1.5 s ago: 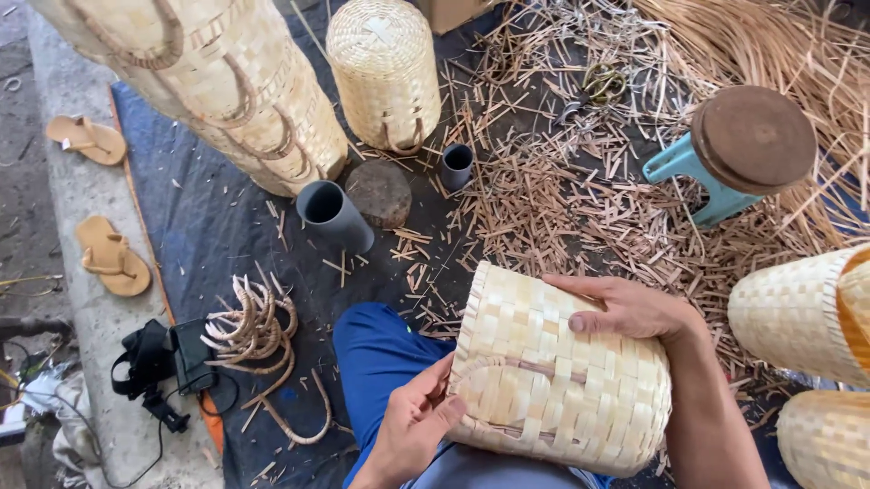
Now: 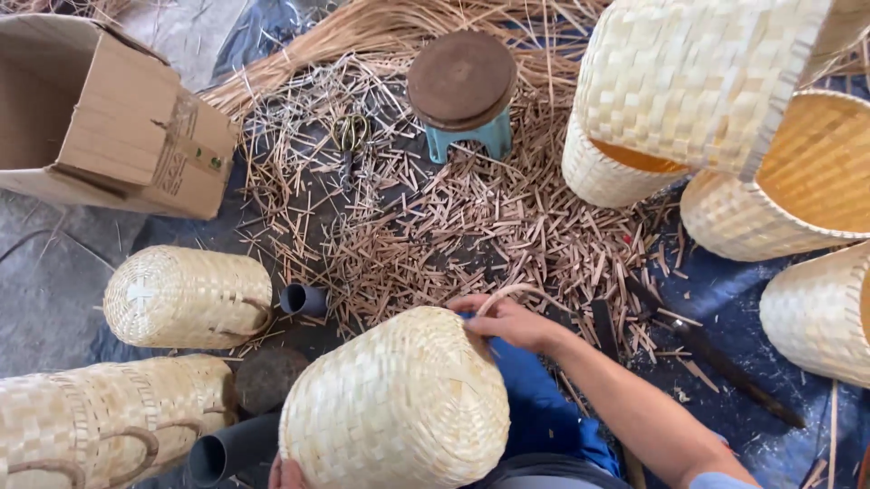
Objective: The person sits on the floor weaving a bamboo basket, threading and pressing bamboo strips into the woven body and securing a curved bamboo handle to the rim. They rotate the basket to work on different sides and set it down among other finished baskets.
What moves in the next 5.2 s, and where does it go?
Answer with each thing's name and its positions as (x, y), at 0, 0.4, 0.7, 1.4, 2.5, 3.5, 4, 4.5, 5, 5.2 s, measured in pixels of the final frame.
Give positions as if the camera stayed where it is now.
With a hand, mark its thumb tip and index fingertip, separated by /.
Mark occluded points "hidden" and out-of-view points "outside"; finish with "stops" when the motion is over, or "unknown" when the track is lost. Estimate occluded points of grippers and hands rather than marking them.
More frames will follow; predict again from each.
woven bamboo basket: (394, 405) (409, 426) (402, 435) (401, 413) (427, 391) (420, 409) (374, 418) (367, 418) (374, 445) (382, 443)
curved bamboo handle: (517, 289) (524, 318) (521, 339) (554, 341) (582, 296) (479, 341) (390, 342) (483, 236) (576, 263) (541, 257)
right hand: (476, 326)/(463, 313) (470, 341)/(450, 326) (473, 397)/(436, 323) (507, 403)/(460, 315) (511, 319)/(491, 299) (451, 391)/(425, 346) (420, 362)/(401, 342) (507, 253)/(501, 239) (583, 240)/(586, 216) (565, 257)/(553, 230)

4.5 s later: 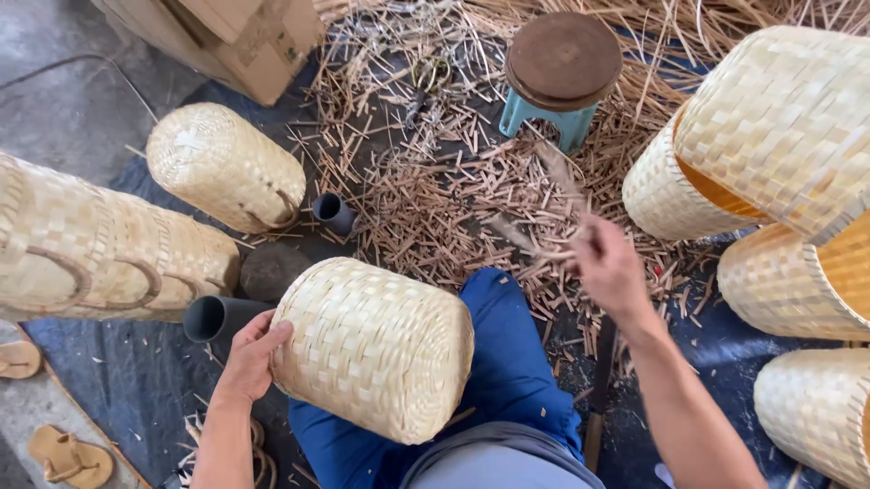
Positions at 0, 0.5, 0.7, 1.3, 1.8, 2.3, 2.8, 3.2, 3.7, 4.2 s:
woven bamboo basket: (372, 348) (372, 373) (385, 373) (424, 381) (405, 379) stops
curved bamboo handle: (557, 217) (629, 279) (603, 259) (404, 292) (382, 298) (385, 299) (384, 266) (395, 265) stops
left hand: (288, 324)/(293, 313) (286, 337)/(287, 325) (312, 333)/(309, 319) (384, 322)/(379, 286) (382, 345)/(359, 292) (391, 349)/(361, 292) (382, 360)/(348, 298) (387, 381)/(377, 363) (408, 371)/(379, 355) (415, 366)/(382, 360)
right hand: (576, 241)/(572, 227) (647, 258)/(657, 238) (628, 266)/(626, 238) (426, 268)/(407, 257) (404, 277)/(387, 272) (392, 281)/(381, 277) (397, 244)/(386, 248) (411, 244)/(400, 250) (422, 240)/(409, 244) (419, 231)/(405, 235)

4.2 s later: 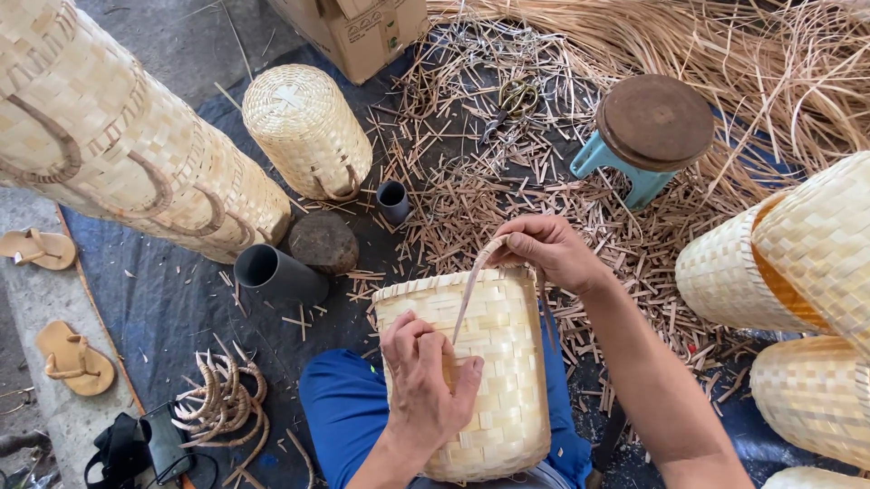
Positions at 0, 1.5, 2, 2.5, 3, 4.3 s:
curved bamboo handle: (483, 258) (467, 263) (456, 285) (457, 291) (461, 298) (462, 273)
left hand: (477, 364)/(446, 348) (482, 369)/(452, 355) (485, 370)/(454, 357) (453, 336)/(415, 298) (454, 350)/(423, 280) (424, 332)/(418, 288)
right hand: (513, 235)/(496, 234) (483, 254)/(470, 251) (462, 274)/(455, 275) (466, 278)/(458, 273) (470, 290)/(465, 282) (480, 285)/(453, 265)

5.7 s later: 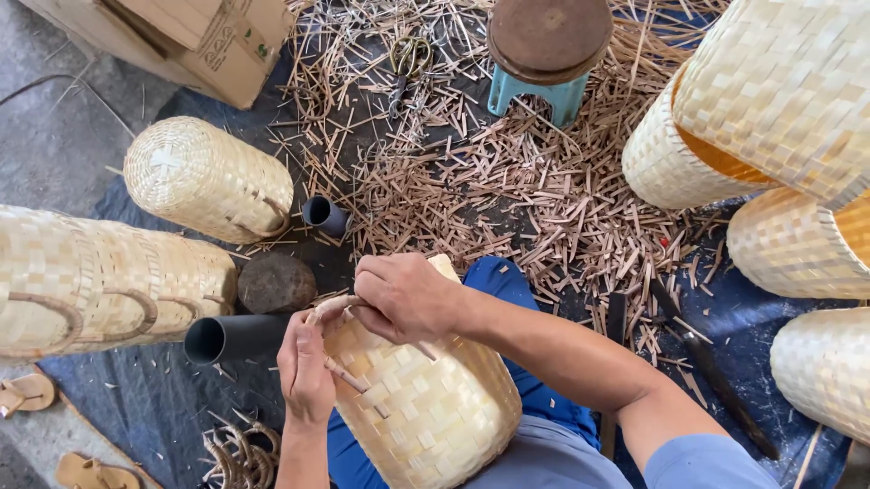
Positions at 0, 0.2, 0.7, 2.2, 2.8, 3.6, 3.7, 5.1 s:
woven bamboo basket: (424, 383) (422, 382) (423, 374) (424, 381) (419, 368) (429, 384) (442, 400) (466, 366)
curved bamboo handle: (340, 304) (337, 298) (341, 298) (347, 304) (349, 300) (376, 311) (400, 312) (384, 402)
left hand: (302, 325)/(333, 304) (323, 324)/(328, 301) (457, 386)/(431, 367) (372, 353)/(326, 333) (471, 402)/(441, 390) (356, 364)/(320, 334) (370, 356)/(339, 315) (401, 453)/(380, 420)
right hand: (360, 312)/(373, 297) (362, 305)/(375, 295) (360, 304)/(375, 292) (358, 313)/(382, 302) (363, 313)/(386, 303) (403, 324)/(411, 310) (400, 313)/(388, 287) (460, 311)/(430, 283)

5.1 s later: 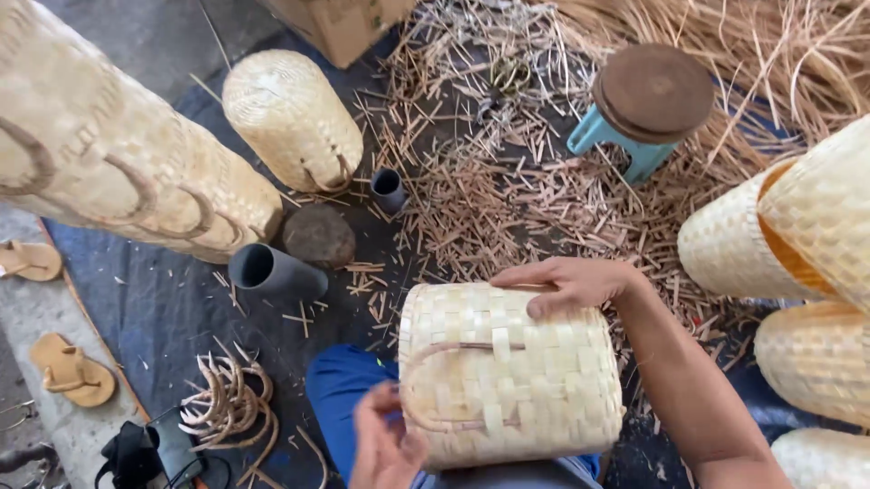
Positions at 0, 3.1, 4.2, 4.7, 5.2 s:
woven bamboo basket: (511, 372) (506, 310) (430, 207) (408, 180) (346, 135)
curved bamboo handle: (415, 378) (444, 363) hidden hidden hidden
left hand: (421, 432)/(402, 394) (414, 379)/(417, 354) (406, 302)/(388, 280) unknown

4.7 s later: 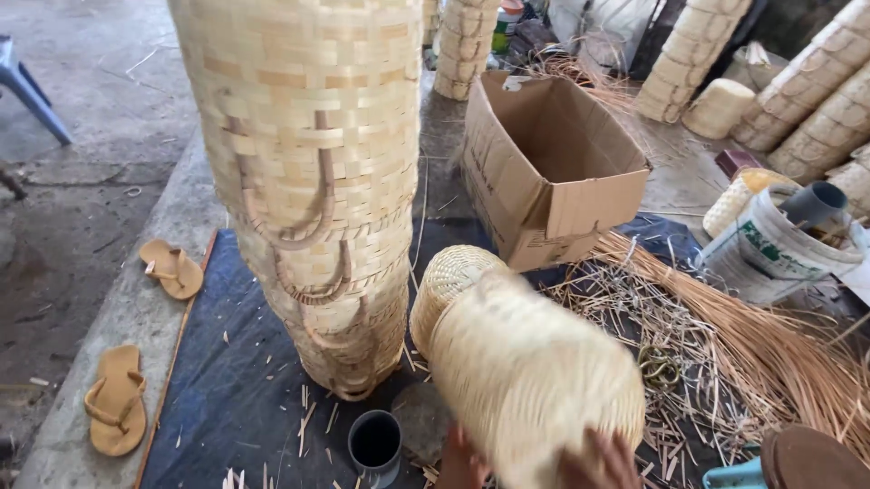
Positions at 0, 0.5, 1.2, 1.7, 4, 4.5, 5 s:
woven bamboo basket: (533, 380) (487, 299) (478, 272) stops
right hand: (563, 465)/(565, 436) (492, 308)/(495, 268) outside outside outside outside outside

